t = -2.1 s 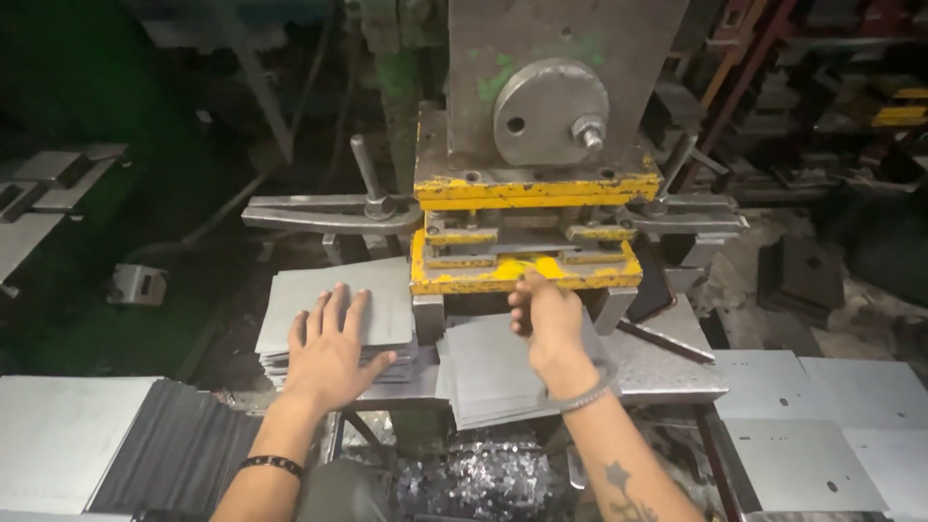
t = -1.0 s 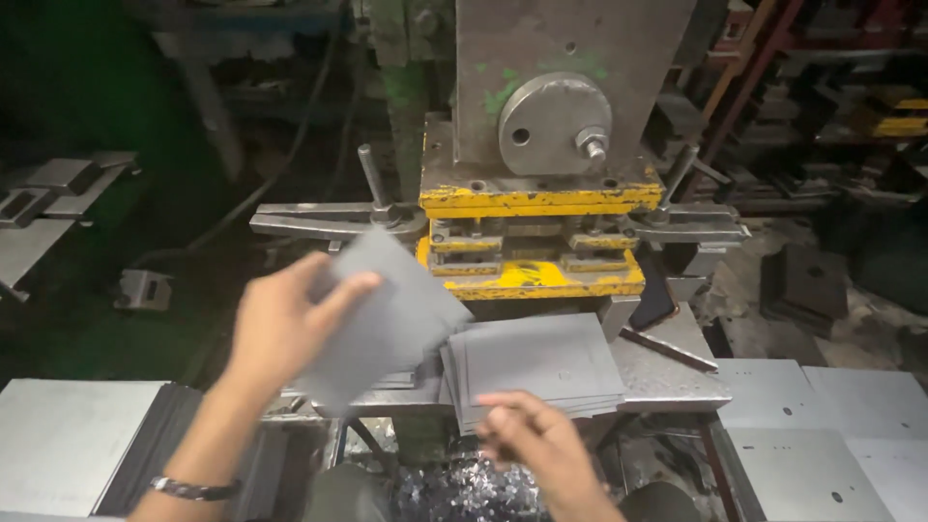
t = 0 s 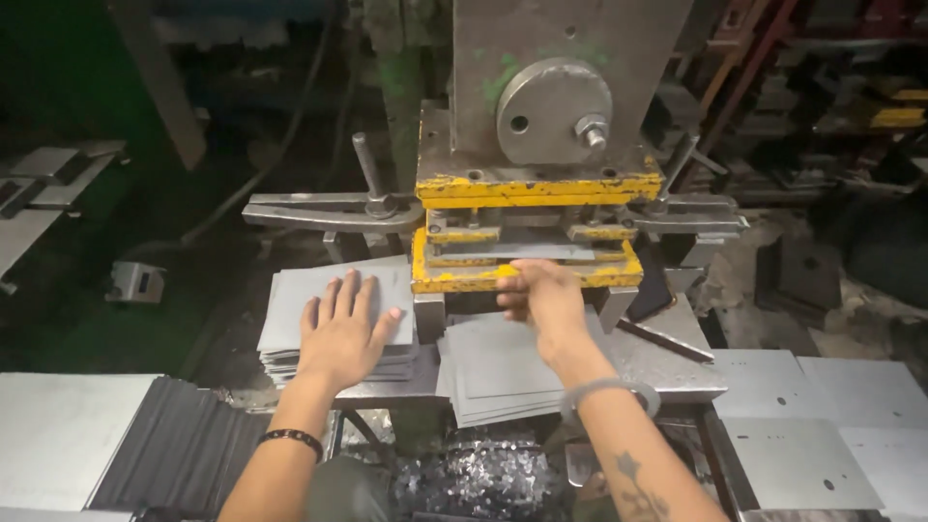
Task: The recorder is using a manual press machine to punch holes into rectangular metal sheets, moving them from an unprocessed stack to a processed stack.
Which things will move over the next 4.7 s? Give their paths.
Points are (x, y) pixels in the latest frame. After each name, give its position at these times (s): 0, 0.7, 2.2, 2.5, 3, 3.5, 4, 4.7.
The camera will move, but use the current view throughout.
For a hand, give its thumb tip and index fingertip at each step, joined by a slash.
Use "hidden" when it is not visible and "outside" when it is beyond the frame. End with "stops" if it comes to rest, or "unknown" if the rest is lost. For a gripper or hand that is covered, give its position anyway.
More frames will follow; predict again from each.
grey metal sheet: (525, 252) (521, 251) (535, 356) stops
grey metal sheet: (341, 304) (341, 304) (346, 285) (302, 273) (333, 314) (336, 308) (405, 344) (524, 255)
left hand: (394, 315)/(367, 277) (391, 314)/(363, 277) (348, 261)/(321, 252) (330, 280)/(310, 260) (287, 305)/(306, 269) (330, 364)/(362, 330) (405, 275)/(413, 265) (385, 367)/(376, 289)
right hand: (528, 264)/(515, 265) (526, 247)/(521, 251) (509, 390)/(497, 407) (509, 407)/(496, 424) (509, 407)/(495, 425) (517, 406)/(503, 423) (476, 376)/(457, 362) (544, 271)/(535, 269)

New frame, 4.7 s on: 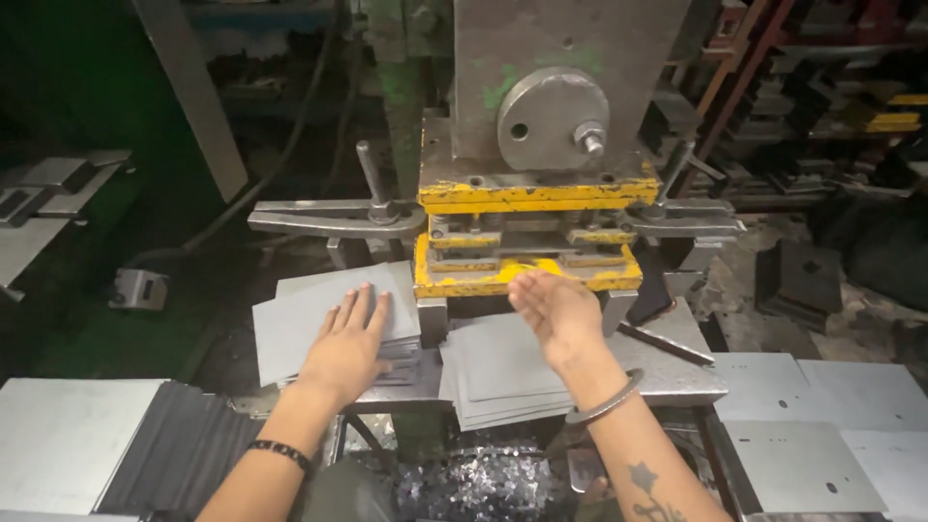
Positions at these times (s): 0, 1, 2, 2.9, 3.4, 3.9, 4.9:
grey metal sheet: (525, 261) (526, 261) (521, 265) (537, 324) (514, 363) stops
grey metal sheet: (322, 328) (335, 314) (284, 320) (303, 306) (528, 292) (530, 256) (525, 256)
left hand: (388, 373)/(379, 296) (357, 370)/(339, 292) (230, 290)/(250, 298) (236, 339)/(240, 345) (490, 327)/(502, 331) (391, 310)/(402, 309) (383, 355)/(337, 296)
right hand: (545, 277)/(536, 275) (522, 254)/(515, 259) (513, 279)/(517, 284) (545, 374)/(546, 388) (535, 343)/(522, 350) (519, 257)/(513, 261) (523, 254)/(513, 264)

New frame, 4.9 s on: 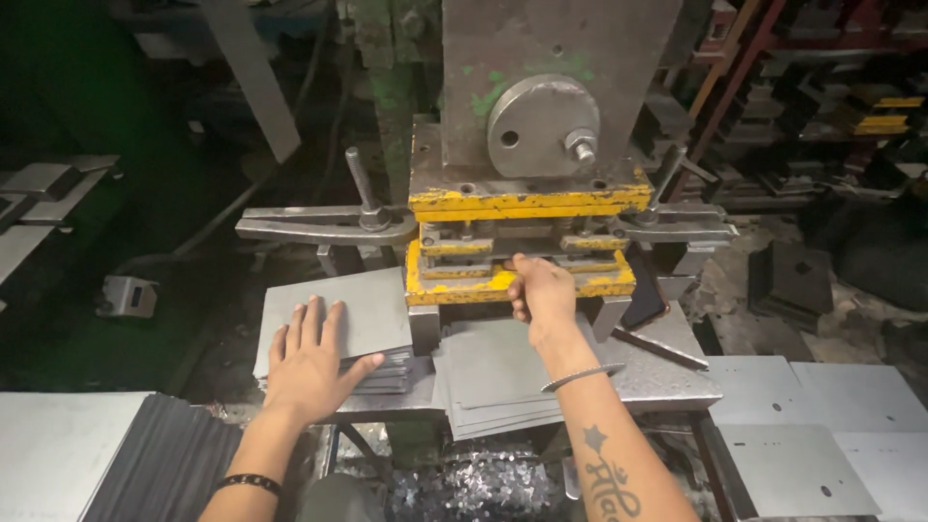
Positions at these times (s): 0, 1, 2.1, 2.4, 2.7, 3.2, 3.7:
grey metal sheet: (522, 260) (528, 261) (510, 365) stops
grey metal sheet: (334, 319) (334, 319) (390, 348) (486, 377) (525, 270) (527, 253) (524, 251)
left hand: (379, 359)/(332, 301) (378, 356)/(335, 297) (367, 280)/(352, 299) (415, 307)/(404, 307) (385, 319)/(360, 287) (380, 321)/(353, 286) (377, 320)/(350, 284)
right hand: (520, 257)/(510, 267) (526, 270)/(533, 279) (505, 401)/(488, 397) (506, 392)/(499, 381) (542, 277)/(538, 277) (516, 248)/(512, 251) (518, 249)/(511, 253)

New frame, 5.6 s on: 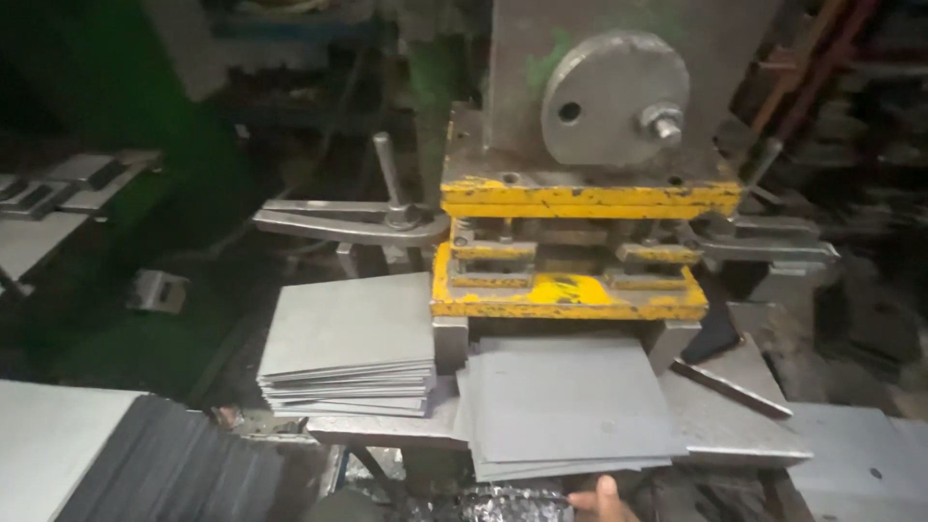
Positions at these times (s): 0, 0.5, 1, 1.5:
left hand: outside (563, 359)/(533, 347) (563, 367)/(532, 356) (564, 383)/(530, 372)
right hand: (588, 476)/(573, 497) (598, 494)/(562, 509) (582, 462)/(542, 475) (569, 451)/(549, 439)

